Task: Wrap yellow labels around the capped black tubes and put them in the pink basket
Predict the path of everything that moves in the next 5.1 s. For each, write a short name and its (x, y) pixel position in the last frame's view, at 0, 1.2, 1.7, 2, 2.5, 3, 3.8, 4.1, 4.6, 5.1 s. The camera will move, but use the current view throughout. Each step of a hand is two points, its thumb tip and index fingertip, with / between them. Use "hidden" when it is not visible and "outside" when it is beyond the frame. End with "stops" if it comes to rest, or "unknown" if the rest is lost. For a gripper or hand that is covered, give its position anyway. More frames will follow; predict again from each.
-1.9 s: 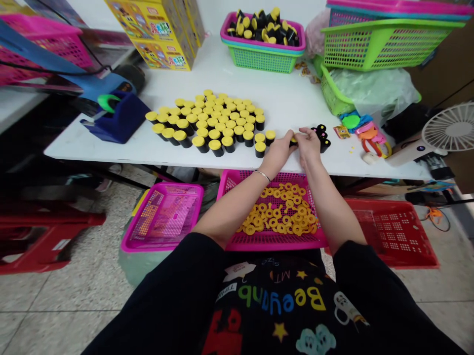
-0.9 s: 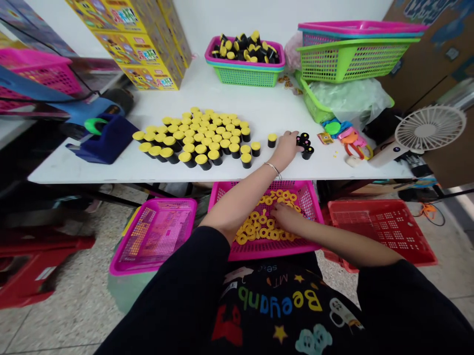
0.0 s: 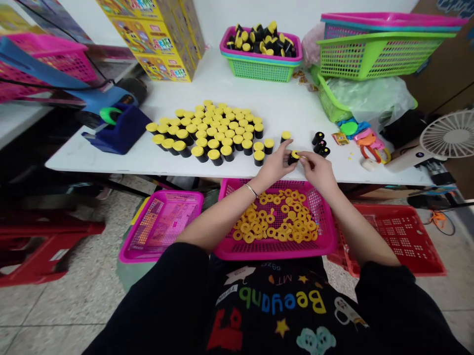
yellow cap: (295, 155) (294, 155) (294, 157) (294, 156) (295, 156) (294, 156) (294, 157) (294, 156) (295, 155) (287, 148)
left hand: (295, 164)/(293, 142) (289, 164)/(296, 153) (291, 163)/(294, 153) (293, 164)/(294, 151) (294, 166)/(294, 153) (295, 166)/(296, 149) (296, 165)/(293, 154) (296, 165)/(294, 155) (290, 160)/(292, 156) (332, 161)/(326, 137)
right hand: (301, 160)/(296, 153) (299, 163)/(290, 160) (296, 156)/(296, 152) (293, 154)/(294, 152) (296, 154)/(296, 151) (296, 151)/(297, 146) (296, 150)/(296, 151) (296, 148)/(295, 150) (280, 228)/(271, 217) (283, 227)/(280, 226)

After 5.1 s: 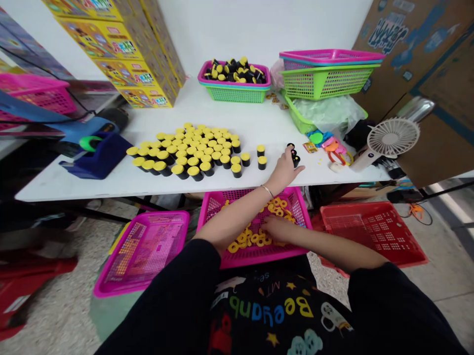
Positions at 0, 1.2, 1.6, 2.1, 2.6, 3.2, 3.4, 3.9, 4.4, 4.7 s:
black tube: (293, 155) (277, 170) (276, 170) (277, 170) (275, 170) (278, 170) (280, 171) (281, 170) (280, 169) (269, 162)
left hand: (302, 168)/(293, 148) (281, 176)/(278, 169) (280, 176)/(281, 167) (281, 175)/(279, 169) (281, 175)/(277, 171) (279, 175)/(277, 172) (278, 173)/(281, 171) (280, 175)/(282, 168) (277, 175)/(282, 167) (273, 173)/(277, 169)
right hand: (267, 234)/(264, 234) (288, 173)/(279, 170) (286, 176)/(276, 169) (286, 171)/(282, 167) (282, 170)/(278, 168) (285, 168)/(280, 169) (288, 169)/(281, 167) (283, 174)/(279, 168) (284, 170)/(279, 170) (268, 163)/(261, 161)

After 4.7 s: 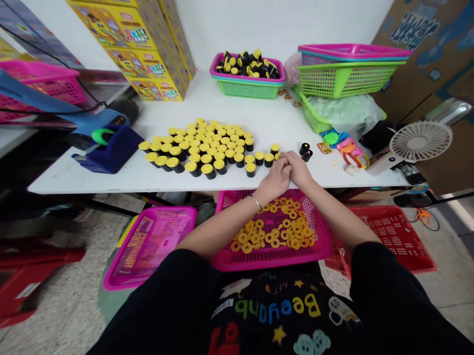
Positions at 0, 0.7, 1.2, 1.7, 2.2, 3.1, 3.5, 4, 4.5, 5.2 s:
black tube: (285, 162) (269, 160) stops
black tube: (304, 148) (298, 154) (296, 166) (295, 171) (283, 173) (284, 173) stops
black tube: (307, 156) (306, 157) (307, 166) stops
yellow cap: (288, 162) (269, 157) stops
left hand: (288, 173)/(292, 169) (292, 176)/(294, 171) (299, 176)/(295, 154) (296, 176)/(297, 164) (288, 180)/(286, 168) (289, 180)/(284, 175) (290, 182)/(287, 175) (288, 180)/(288, 173) (288, 181)/(289, 175) (288, 180)/(287, 177)
right hand: (283, 162)/(276, 160) (295, 159)/(296, 149) (299, 203)/(292, 198) (286, 225)/(280, 226) (294, 177)/(284, 171) (294, 177)/(285, 175) (298, 174)/(292, 172) (289, 182)/(284, 171) (289, 186)/(285, 172) (293, 183)/(288, 177)

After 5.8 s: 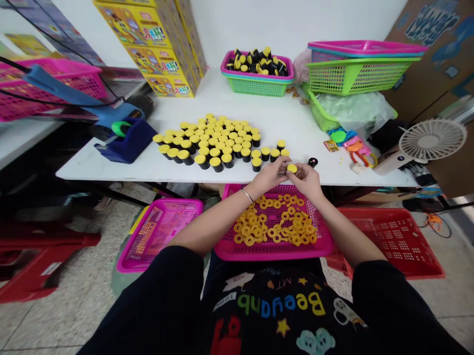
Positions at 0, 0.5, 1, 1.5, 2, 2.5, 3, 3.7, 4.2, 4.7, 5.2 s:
black tube: (291, 173) (289, 171) (284, 167) (278, 164) stops
yellow cap: (292, 169) (291, 168) (285, 164) (279, 160) stops
yellow cap: hidden hidden hidden (312, 178) (310, 164) (311, 165) (309, 166) (311, 166) (312, 166) (310, 163) (309, 159)
left hand: (290, 177)/(291, 163) (290, 176)/(292, 167) (310, 172)/(309, 151) (311, 174)/(309, 154) (312, 174)/(310, 155) (312, 174)/(312, 165) (313, 174)/(314, 164) (313, 176)/(312, 154) (315, 175)/(311, 155) (313, 177)/(308, 153) (308, 172)/(306, 149)
right hand: (289, 171)/(291, 169) (290, 176)/(292, 167) (286, 230)/(284, 227) (311, 179)/(312, 180) (316, 170)/(309, 166) (318, 171)/(308, 167) (316, 171)/(307, 170) (309, 166)/(311, 166) (312, 162)/(312, 164) (306, 166)/(310, 166) (304, 162)/(305, 157)

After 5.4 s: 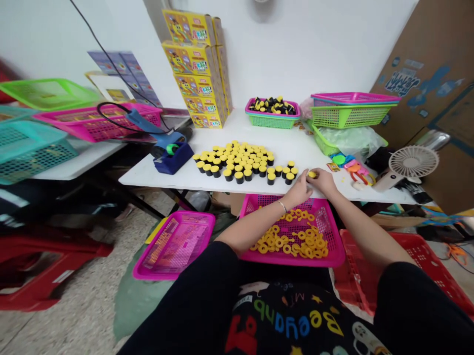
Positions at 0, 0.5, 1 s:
left hand: (310, 191)/(307, 171) (241, 187)/(218, 168) (240, 220)/(235, 209)
right hand: (307, 178)/(309, 173) (285, 190)/(293, 162) (311, 206)/(324, 186)

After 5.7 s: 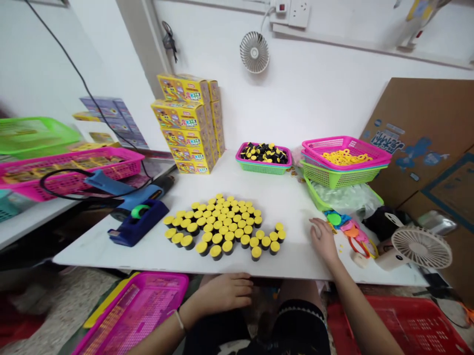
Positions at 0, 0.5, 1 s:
left hand: (248, 299)/(252, 301) (239, 292)/(241, 295) (239, 292)/(234, 302)
right hand: (313, 227)/(309, 220) (271, 170)/(273, 165) (270, 170)/(271, 168)

